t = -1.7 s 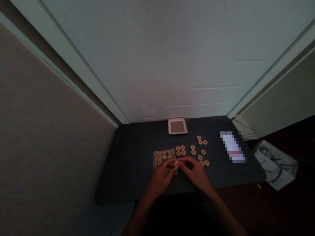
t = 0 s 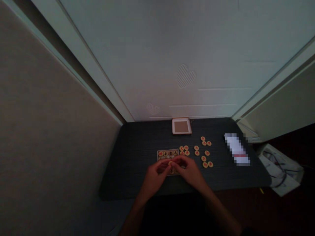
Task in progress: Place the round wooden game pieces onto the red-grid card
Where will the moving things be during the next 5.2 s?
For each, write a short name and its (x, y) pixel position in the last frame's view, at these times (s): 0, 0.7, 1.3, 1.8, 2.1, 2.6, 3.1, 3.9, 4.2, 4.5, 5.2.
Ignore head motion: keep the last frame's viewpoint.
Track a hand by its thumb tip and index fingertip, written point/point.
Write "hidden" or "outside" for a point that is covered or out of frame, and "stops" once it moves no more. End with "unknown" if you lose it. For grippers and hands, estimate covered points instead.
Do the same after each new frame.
round wooden chess piece: (170, 163) (161, 160) (161, 160) hidden hidden hidden hidden (161, 159) stops
round wooden chess piece: (182, 148) (182, 148) (182, 148) (182, 148) (181, 148) (180, 143) (181, 142) (182, 159) (181, 161) (183, 163) (183, 160)
left hand: (171, 166)/(173, 161) (159, 162)/(159, 158) (160, 161)/(161, 158) (161, 162)/(161, 158) (161, 161)/(161, 157) (159, 160)/(158, 156) (157, 158)/(156, 155) (181, 161)/(182, 158) (183, 161)/(181, 161) (182, 160)/(184, 160) (183, 159)/(184, 158)
right hand: (172, 164)/(171, 163) (164, 160)/(163, 160) (165, 158)/(163, 159) (187, 150)/(186, 148) (184, 149)/(182, 149) (181, 143)/(181, 143) (182, 144)/(180, 141) (184, 165)/(180, 157) (183, 168)/(180, 160) (184, 167)/(181, 159) (186, 165)/(184, 159)

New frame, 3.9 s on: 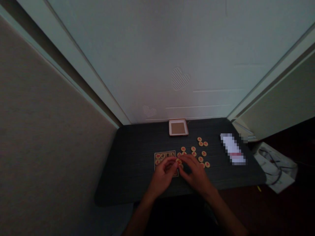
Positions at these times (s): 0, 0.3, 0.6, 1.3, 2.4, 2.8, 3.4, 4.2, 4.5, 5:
left hand: (177, 162)/(179, 160) (179, 163)/(178, 162) (178, 162)/(181, 162) (180, 161)/(181, 159) (183, 168)/(184, 162) (182, 165)/(182, 159) (182, 163)/(182, 161) (181, 166)/(182, 159) (180, 168)/(181, 160) (152, 159)/(155, 155)
right hand: (180, 167)/(177, 159) (180, 169)/(176, 162) (180, 169)/(178, 161) (183, 166)/(180, 161) (184, 163)/(183, 163) (184, 164)/(182, 161) (183, 169)/(181, 161) (183, 167)/(181, 159) (182, 165)/(182, 160) (182, 160)/(183, 158)

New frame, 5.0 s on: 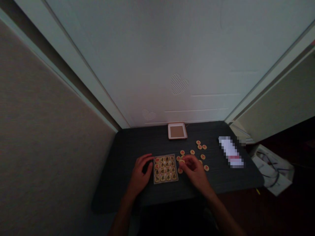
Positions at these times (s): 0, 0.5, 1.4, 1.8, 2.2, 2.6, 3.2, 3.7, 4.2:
round wooden chess piece: (182, 162) (174, 161) (161, 160) stops
left hand: (152, 163)/(154, 159) (154, 167)/(158, 160) (155, 168)/(158, 161) (155, 168)/(159, 161) (155, 168)/(159, 161) (155, 168)/(159, 161) (155, 168)/(158, 161) (149, 167)/(151, 161) (168, 170)/(170, 166)
right hand: (181, 164)/(182, 161) (175, 161)/(173, 160) (162, 161)/(160, 161) (162, 161)/(159, 159) (162, 162)/(159, 160) (163, 162)/(160, 159) (183, 154)/(180, 151) (181, 150)/(180, 153) (182, 160)/(179, 156)

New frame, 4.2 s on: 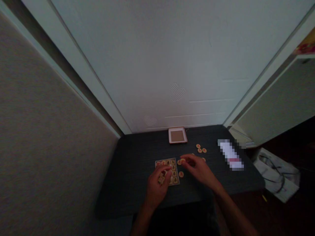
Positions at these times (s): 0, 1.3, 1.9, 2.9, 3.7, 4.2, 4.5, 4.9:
round wooden chess piece: (183, 161) (182, 174) stops
left hand: (170, 173)/(171, 169) (182, 179)/(182, 170) (184, 181)/(184, 173) (184, 180)/(184, 173) (181, 179)/(180, 172) (181, 175)/(180, 174) (180, 174)/(181, 173) (182, 179)/(180, 174)
right hand: (183, 162)/(180, 159) (184, 179)/(180, 172) (184, 176)/(181, 174) (185, 176)/(182, 174) (183, 182)/(179, 174) stops

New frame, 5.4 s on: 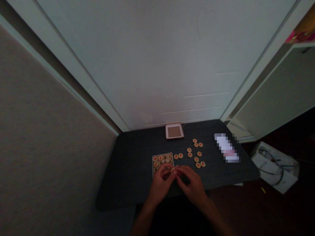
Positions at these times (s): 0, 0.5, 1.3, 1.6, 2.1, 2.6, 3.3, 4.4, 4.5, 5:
round wooden chess piece: (174, 168) (175, 172) (174, 173) (174, 174) (170, 175) (158, 170) (156, 171) hidden hidden hidden
left hand: (177, 171)/(174, 169) (174, 171)/(175, 169) (175, 175)/(174, 170) (176, 178)/(176, 172) (172, 178)/(172, 172) (153, 177)/(152, 171) (155, 174)/(155, 169) (157, 170)/(158, 168) (158, 171)/(159, 168) (155, 171)/(156, 169)
right hand: (178, 177)/(174, 170) (178, 177)/(174, 169) (177, 176)/(174, 170) (175, 175)/(175, 174) (172, 175)/(170, 174) (159, 170)/(158, 170) (156, 169)/(157, 171) (189, 175)/(184, 168) (185, 176)/(179, 168) (182, 177)/(179, 175)

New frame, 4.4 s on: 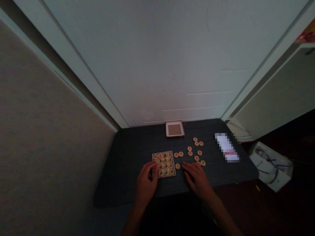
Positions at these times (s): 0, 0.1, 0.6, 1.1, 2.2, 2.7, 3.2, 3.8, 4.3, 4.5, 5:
round wooden chess piece: (178, 166) (178, 166) (180, 171) (180, 177) (176, 175) (184, 167) (182, 164) (164, 165) (156, 173) stops
left hand: (157, 169)/(158, 166) (158, 169)/(159, 166) (155, 170)/(155, 167) (174, 176)/(175, 172) (174, 175)/(177, 172) (153, 168)/(155, 166) (155, 179)/(154, 167) (156, 178)/(155, 168) (155, 178)/(155, 169) (154, 178)/(155, 169) (154, 175)/(154, 166)
right hand: (189, 174)/(184, 167) (185, 175)/(179, 167) (182, 176)/(179, 173) (182, 183)/(179, 176) (177, 181)/(174, 172) (183, 170)/(184, 164) (181, 165)/(183, 162) (163, 168)/(162, 166) (159, 174)/(156, 175) (158, 175)/(156, 176) (161, 173)/(157, 171)

